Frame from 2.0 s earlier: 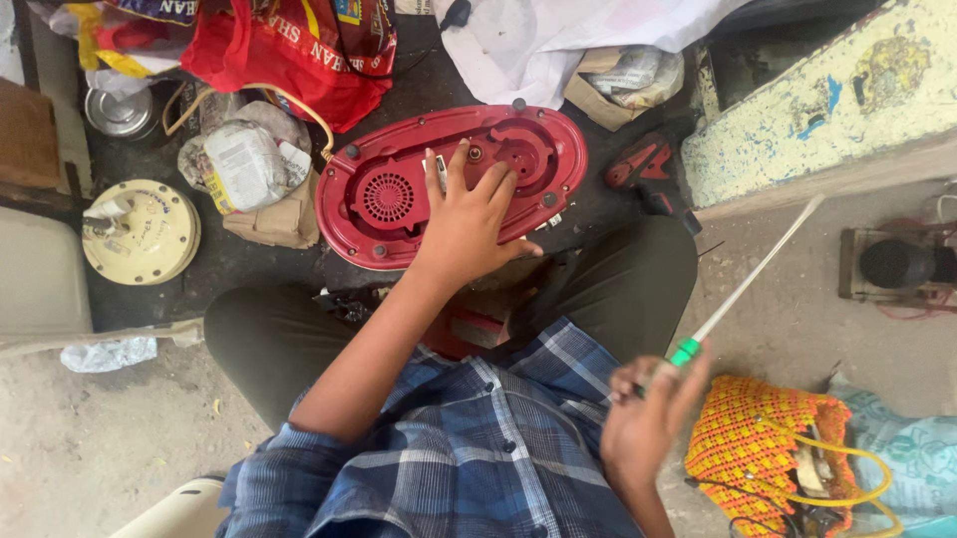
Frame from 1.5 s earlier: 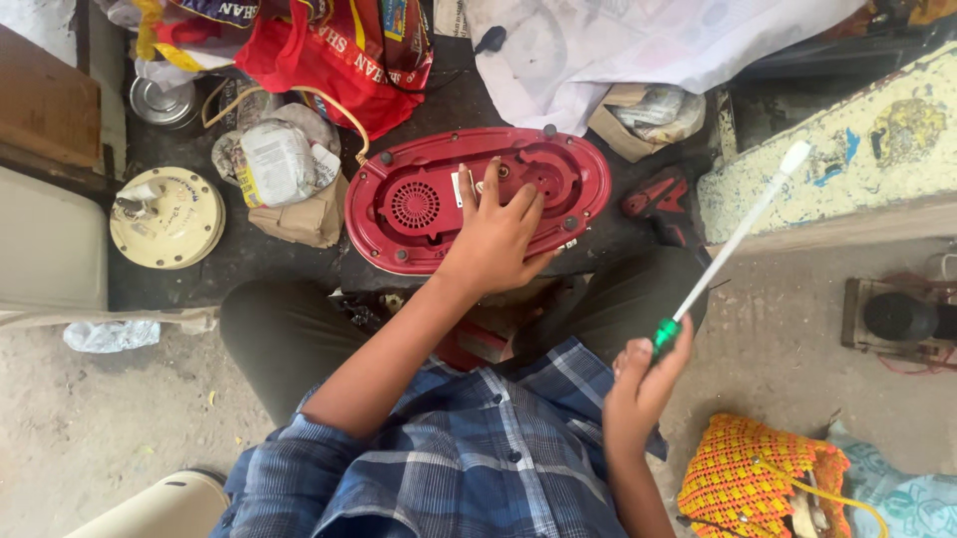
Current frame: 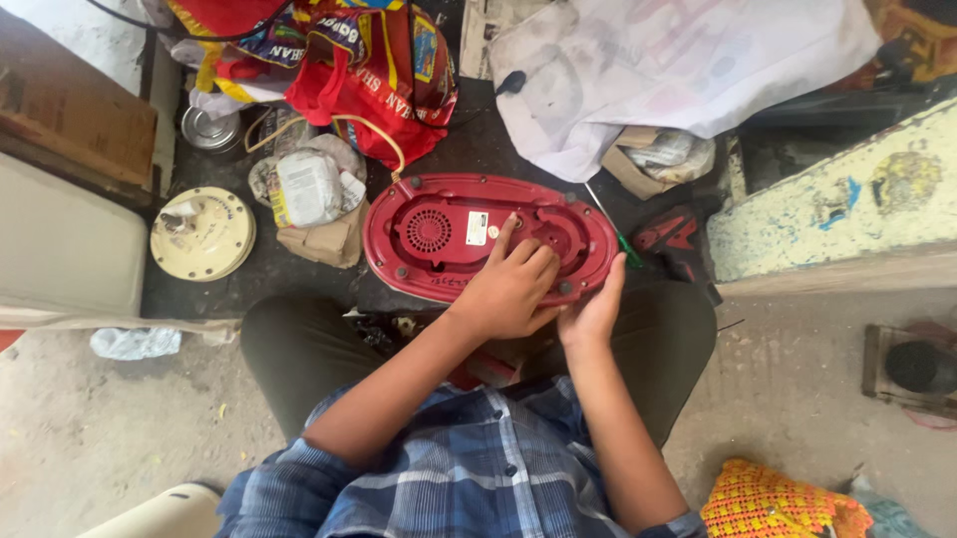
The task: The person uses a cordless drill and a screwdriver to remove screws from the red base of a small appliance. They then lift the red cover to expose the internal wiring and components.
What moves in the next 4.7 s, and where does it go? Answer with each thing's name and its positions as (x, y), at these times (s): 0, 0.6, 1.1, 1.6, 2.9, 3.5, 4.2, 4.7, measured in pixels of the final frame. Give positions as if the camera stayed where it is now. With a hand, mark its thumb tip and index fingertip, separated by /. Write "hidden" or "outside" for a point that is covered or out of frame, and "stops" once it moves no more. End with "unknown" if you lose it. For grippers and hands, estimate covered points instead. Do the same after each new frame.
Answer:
red oval appliance base cover: (492, 239) (491, 241) (485, 252) (495, 247) (460, 247) (460, 238) (460, 240) (466, 244)
long green-handled screwdriver: (616, 232) (616, 232) (611, 225) (612, 216) (662, 351) (612, 344) (577, 332) (580, 341)
left hand: (560, 311)/(552, 265) (559, 317)/(550, 269) (544, 337)/(542, 283) (563, 340)/(556, 283) (535, 334)/(523, 288) (545, 321)/(528, 273) (548, 317)/(531, 267) (554, 321)/(534, 275)
right hand: (625, 258)/(592, 232) (604, 264)/(624, 236) (626, 242)/(645, 221) (630, 229)/(635, 224) (763, 441)/(689, 355) (647, 399)/(648, 364) (591, 402)/(599, 356) (589, 411)/(599, 366)

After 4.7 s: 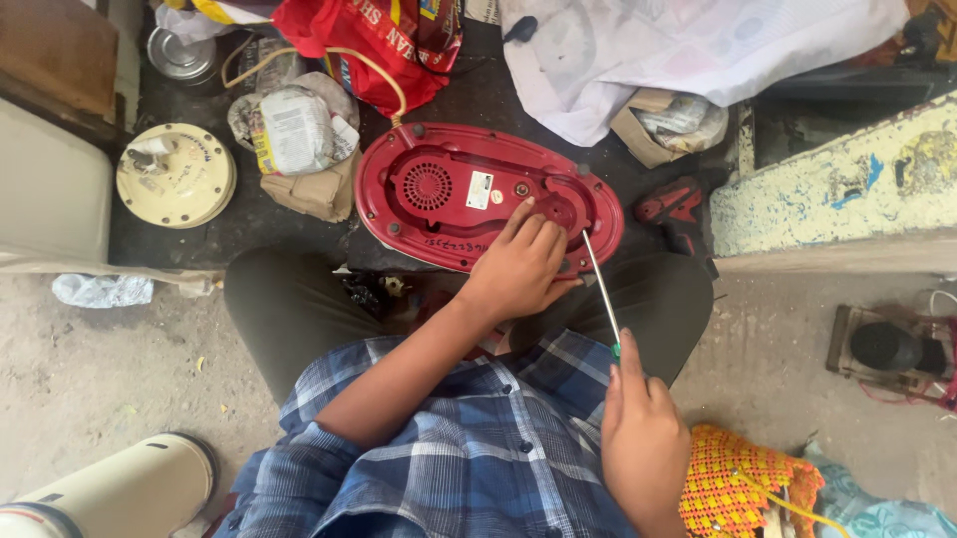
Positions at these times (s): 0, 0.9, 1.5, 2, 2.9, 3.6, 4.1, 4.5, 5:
red oval appliance base cover: (489, 200) (485, 167) (488, 184) (482, 214) (486, 179) (488, 176) (490, 181) (485, 199) (488, 212)
long green-handled screwdriver: (609, 306) (618, 220) (623, 175) (617, 204) (640, 207) (685, 266) (751, 301) (742, 291) (702, 286)
left hand: (575, 285)/(558, 236) (390, 118)/(367, 79) (379, 155)/(366, 120) (372, 202)/(359, 165) (379, 168)/(362, 131) (379, 163)/(360, 129) (384, 154)/(371, 122) (379, 164)/(367, 129) (385, 176)/(374, 140)

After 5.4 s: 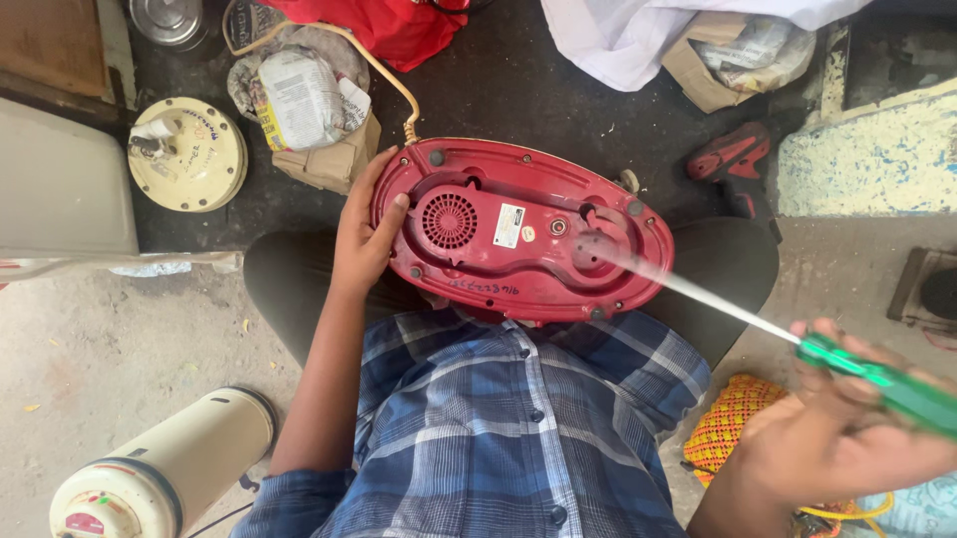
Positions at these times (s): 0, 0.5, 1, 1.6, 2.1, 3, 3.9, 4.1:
red oval appliance base cover: (522, 230) (516, 167) (524, 190) (547, 213) (546, 187) (523, 177) (506, 175) (504, 178)
long green-handled screwdriver: (778, 332) (762, 316) (626, 305) (626, 341) (642, 345) (622, 358) (582, 355) (581, 360)
left hand: (406, 196)/(391, 152) (391, 168)/(370, 136) (458, 265)/(455, 233) (553, 289)/(561, 250) (583, 251)/(583, 210) (568, 244)/(560, 194) (555, 237)/(523, 212) (549, 240)/(523, 221)
right hand: (868, 390)/(921, 383) (856, 384)/(864, 378) (696, 358)/(675, 351) (680, 400)/(656, 382) (680, 411)/(664, 387) (658, 421)/(651, 395) (603, 418)/(590, 376) (596, 417)/(584, 374)

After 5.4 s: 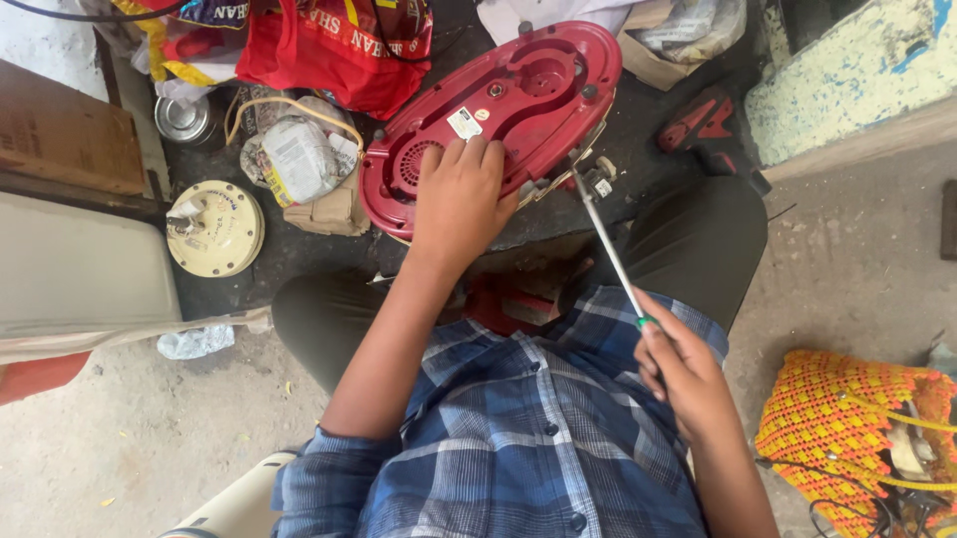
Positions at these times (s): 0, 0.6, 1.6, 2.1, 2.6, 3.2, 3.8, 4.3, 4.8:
red oval appliance base cover: (489, 129) (507, 134) (503, 141) (496, 142) (513, 167) (528, 170) (534, 162) (533, 159) (512, 149)
white appliance body with motor and wiring: (516, 191) (538, 204) (555, 193) (539, 203) hidden hidden hidden hidden (490, 226)
long green-handled screwdriver: (622, 278) (652, 131) hidden hidden (627, 79) stops
red and black cordless drill: (703, 130) (703, 130) (703, 130) (703, 130) (703, 130) (703, 130) (703, 130) (703, 114) outside
left hand: (516, 192)/(497, 158) (523, 200)/(508, 156) (433, 191)/(387, 154) (352, 181)/(367, 156) (357, 165)/(376, 143) (389, 157)/(394, 132) (387, 133)/(395, 122) (399, 145)/(401, 131) (403, 142)/(392, 123)
right hand: (649, 331)/(637, 292) (662, 153)/(668, 114) (634, 38)/(598, 41) (655, 35)/(602, 39) (688, 123)/(648, 105) (688, 151)/(664, 125) (692, 86)/(715, 65) (674, 147)/(735, 44) outside

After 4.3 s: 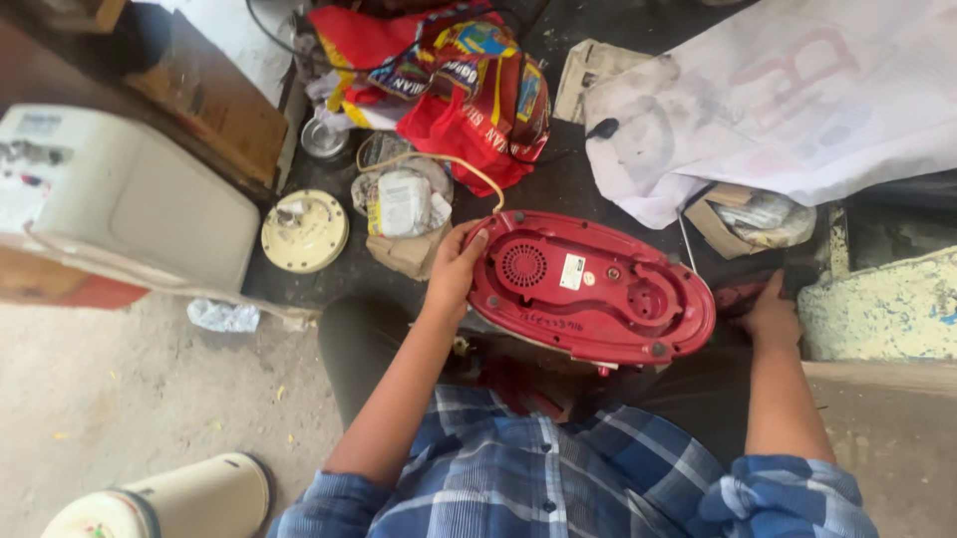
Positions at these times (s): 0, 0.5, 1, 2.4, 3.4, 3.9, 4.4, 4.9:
red oval appliance base cover: (589, 285) (576, 272) stops
white appliance body with motor and wiring: hidden (532, 327) (496, 325) (503, 334) (524, 338) (521, 340) (521, 337) hidden
red and black cordless drill: (748, 297) (840, 227) (552, 181) (546, 199) (675, 226) (676, 196) (652, 218) (654, 211)
left hand: (483, 234)/(488, 224) (489, 234)/(485, 215) (479, 232)/(477, 206) (473, 214)/(478, 214) (489, 202)/(474, 183) (490, 204)/(466, 186) (509, 221)/(488, 206) (510, 217)/(489, 203)
right hand: (715, 318)/(789, 253) (815, 227)/(798, 219) (526, 197)/(533, 208) (521, 212)/(527, 215) (654, 237)/(650, 237) (655, 206)/(644, 211) (629, 231)/(629, 233) (636, 218)/(638, 229)

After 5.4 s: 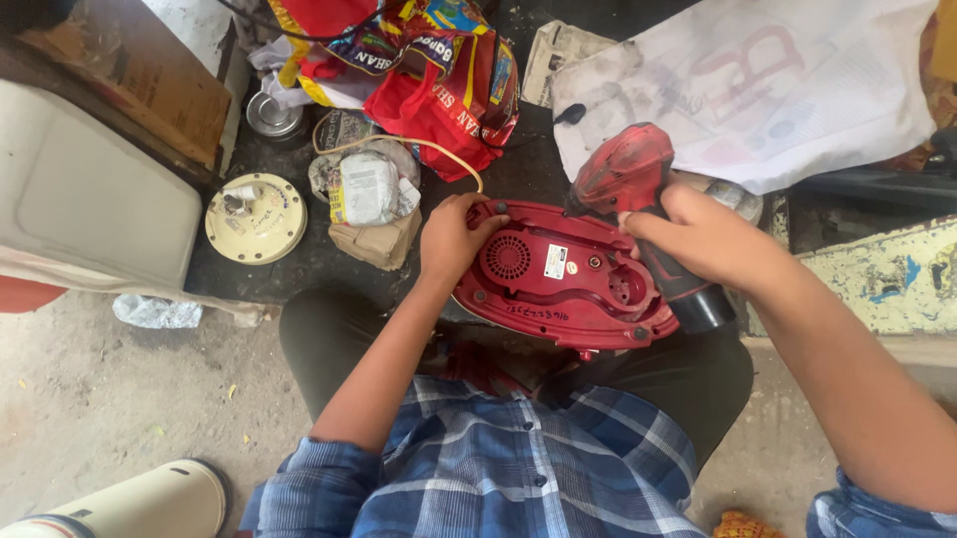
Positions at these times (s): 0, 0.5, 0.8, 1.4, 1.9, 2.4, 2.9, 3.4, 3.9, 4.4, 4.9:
red oval appliance base cover: (567, 275) (568, 278) (568, 274) (577, 267) (590, 261) (581, 256) (575, 228) (595, 198) (589, 195) stops
red and black cordless drill: (639, 206) (669, 231) (715, 274) (758, 292) (705, 265) hidden hidden hidden hidden hidden hidden
left hand: (506, 220)/(484, 203) (506, 222)/(484, 204) (506, 219)/(483, 201) (495, 216)/(476, 192) (515, 205)/(497, 180) (507, 194)/(487, 174) (482, 129)/(487, 172) (450, 155)/(481, 150) (612, 250)/(594, 251) (602, 247)/(595, 243) (600, 241)/(591, 237)
right hand: (631, 225)/(641, 235) (652, 248)/(647, 250) (701, 290)/(693, 263) (740, 311)/(770, 284) (682, 259)/(702, 243) (684, 314)/(687, 266) (693, 272)/(684, 244) (687, 238)/(693, 226) (688, 248)/(683, 232) (689, 244)/(686, 236) (685, 249)/(681, 240)

